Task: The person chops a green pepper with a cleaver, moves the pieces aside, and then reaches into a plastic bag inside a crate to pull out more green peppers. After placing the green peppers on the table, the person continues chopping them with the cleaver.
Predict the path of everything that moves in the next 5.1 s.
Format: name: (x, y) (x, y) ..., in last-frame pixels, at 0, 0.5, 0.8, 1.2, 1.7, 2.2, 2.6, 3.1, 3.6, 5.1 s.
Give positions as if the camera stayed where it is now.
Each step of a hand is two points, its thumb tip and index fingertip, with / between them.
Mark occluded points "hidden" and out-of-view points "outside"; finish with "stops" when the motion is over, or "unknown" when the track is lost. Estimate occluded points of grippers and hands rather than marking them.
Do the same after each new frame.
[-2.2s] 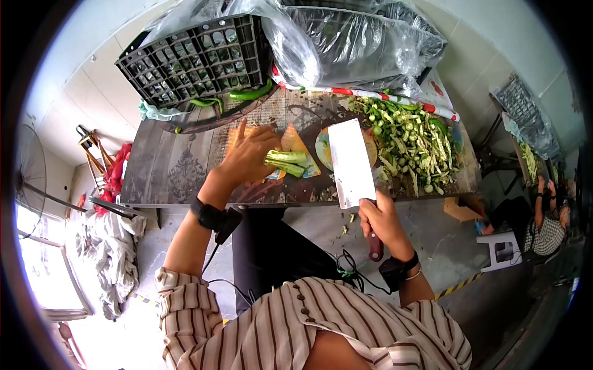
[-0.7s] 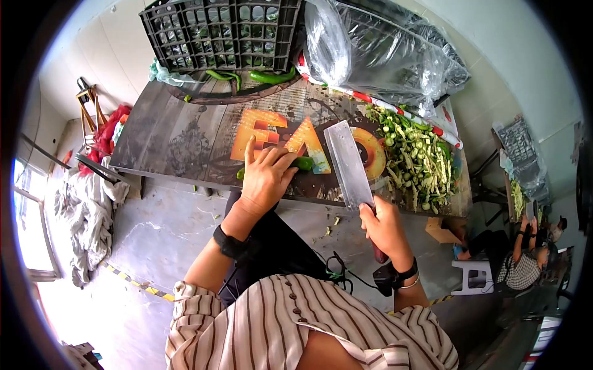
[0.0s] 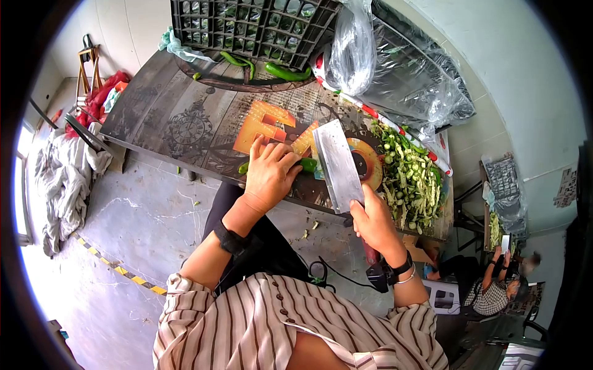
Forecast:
cleaver with red-brown handle: (340, 173) (334, 171) (332, 171) (334, 168) (336, 148) (326, 146) (314, 143) (305, 144) (305, 132) (294, 133)
left hand: (297, 165)/(298, 156) (298, 165)/(303, 156) (298, 165)/(304, 158) (305, 166)/(306, 159) (304, 170)/(308, 164) (304, 173)/(308, 163) (304, 173)/(308, 164) stops
right hand: (350, 205)/(352, 199) (344, 203)/(350, 184) (344, 203)/(352, 162) (346, 197)/(356, 155) (355, 175)/(362, 169) (345, 175)/(352, 169) (338, 171)/(344, 164) (333, 167)/(337, 159) (326, 157)/(334, 151) (319, 159)/(324, 156)

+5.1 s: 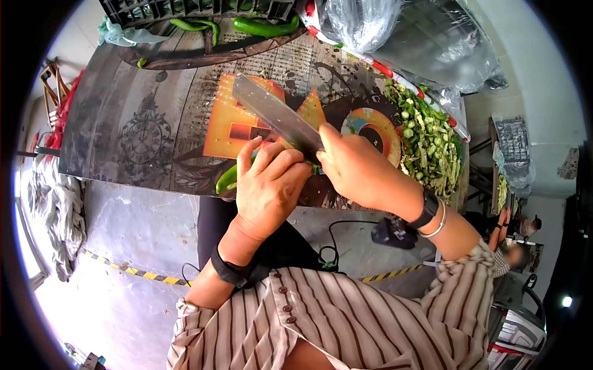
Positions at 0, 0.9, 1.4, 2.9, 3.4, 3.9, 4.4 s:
cleaver with red-brown handle: (284, 120) (280, 131) (294, 118) (293, 141) (293, 123) (285, 133) (267, 134)
left hand: (303, 171)/(305, 165) (301, 170)/(302, 163) (294, 168)/(296, 164) (296, 169)/(297, 165) (293, 170)/(295, 167) (289, 168)/(291, 166) (292, 167)/(292, 171)
right hand: (324, 155)/(332, 150) (319, 166)/(327, 156) (328, 158)/(338, 148) (329, 176)/(341, 166) (330, 165)/(341, 158) (325, 170)/(333, 163) (308, 170)/(307, 159)

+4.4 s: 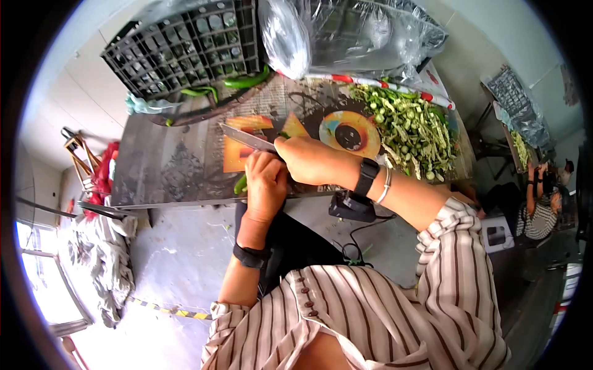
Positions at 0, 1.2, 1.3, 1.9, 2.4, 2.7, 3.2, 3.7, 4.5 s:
cleaver with red-brown handle: (255, 142) (275, 109) (272, 123) (267, 146) (259, 144) (246, 142) (261, 138) (261, 149) (260, 152)
left hand: (284, 165)/(283, 166) (275, 169)/(271, 162) (275, 169)/(271, 163) stops
right hand: (288, 158)/(287, 152) (302, 129)/(309, 121) (300, 141)/(311, 134) (302, 164)/(304, 156) (289, 160)/(297, 150) (277, 152)/(281, 147) (293, 153)/(298, 148) (291, 159)/(297, 151) (296, 161)/(299, 154)

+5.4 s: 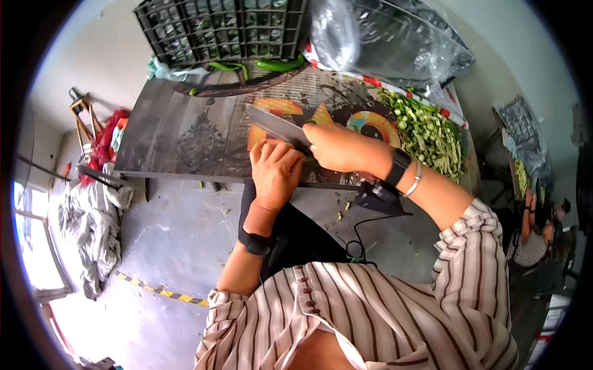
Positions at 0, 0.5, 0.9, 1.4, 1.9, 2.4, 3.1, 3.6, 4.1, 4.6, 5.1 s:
cleaver with red-brown handle: (283, 129) (298, 135) (292, 131) (292, 135) (282, 130) (287, 127) (287, 137) (278, 124) (281, 137) (273, 119) (274, 132)
left hand: (300, 156)/(300, 154) (297, 158)/(298, 153) (294, 160)/(295, 155) (294, 160)/(295, 156) (294, 161)/(295, 156) (293, 160)/(295, 155) (278, 165)/(278, 156) (278, 166)/(277, 161) stops
right hand: (311, 144)/(316, 137) (322, 153)/(332, 146) (321, 151)/(330, 145) (326, 153)/(330, 149) (311, 151)/(319, 143) (318, 143)/(325, 137) (316, 154)/(324, 146) (303, 143)/(313, 136) (312, 152)/(321, 145) (299, 135)/(307, 130) (301, 151)/(311, 144)

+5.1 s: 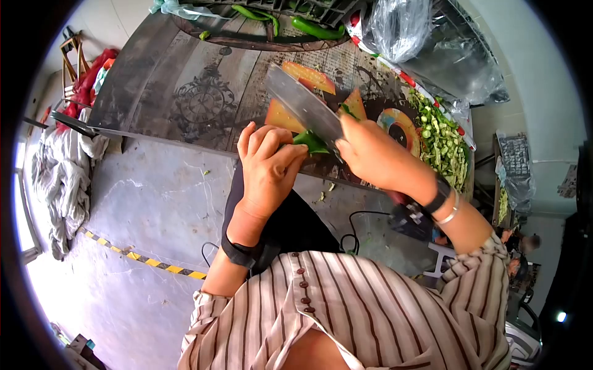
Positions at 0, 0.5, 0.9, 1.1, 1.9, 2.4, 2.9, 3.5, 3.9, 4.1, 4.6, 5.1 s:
cleaver with red-brown handle: (309, 110) (308, 112) (289, 106) (298, 94) (284, 95) (296, 119) (344, 80) (404, 156) (397, 158) stops
split green pepper: (304, 142) (302, 143) (300, 143) (300, 144) (298, 143) (292, 143) (295, 144) (277, 124) (267, 123) (274, 124) (269, 124) (268, 126)
right hand: (338, 143)/(349, 137) (343, 144)/(355, 139) (324, 138)/(335, 132) (326, 125)/(338, 119) (316, 125)/(327, 119) (334, 149)/(344, 142) (355, 116)/(362, 118) (399, 178)/(397, 176) (392, 180)/(390, 178) stops

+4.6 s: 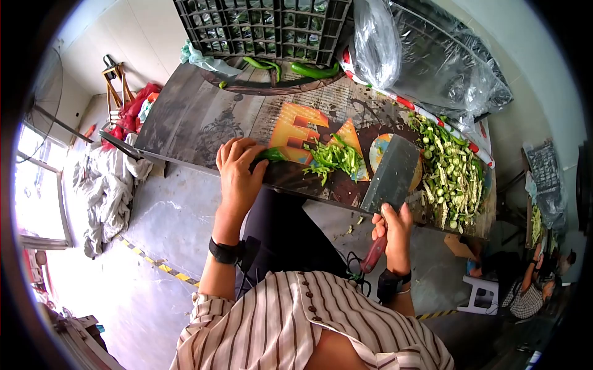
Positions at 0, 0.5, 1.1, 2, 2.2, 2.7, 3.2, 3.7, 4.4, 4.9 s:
cleaver with red-brown handle: (390, 179) (389, 178) (287, 132) (271, 132) (263, 117) (270, 129) (254, 121) (264, 129) (265, 115) (262, 135)
left hand: (264, 161)/(262, 144) (257, 166)/(252, 145) (262, 158)/(258, 151) stops
right hand: (385, 202)/(386, 201) (386, 201)/(386, 200) (308, 157)/(316, 152) (289, 153)/(299, 146) (282, 140)/(292, 134) (290, 152)/(300, 145) (276, 139)/(285, 132) (285, 150)/(295, 144) (284, 135)/(294, 130) (283, 151)/(291, 141)

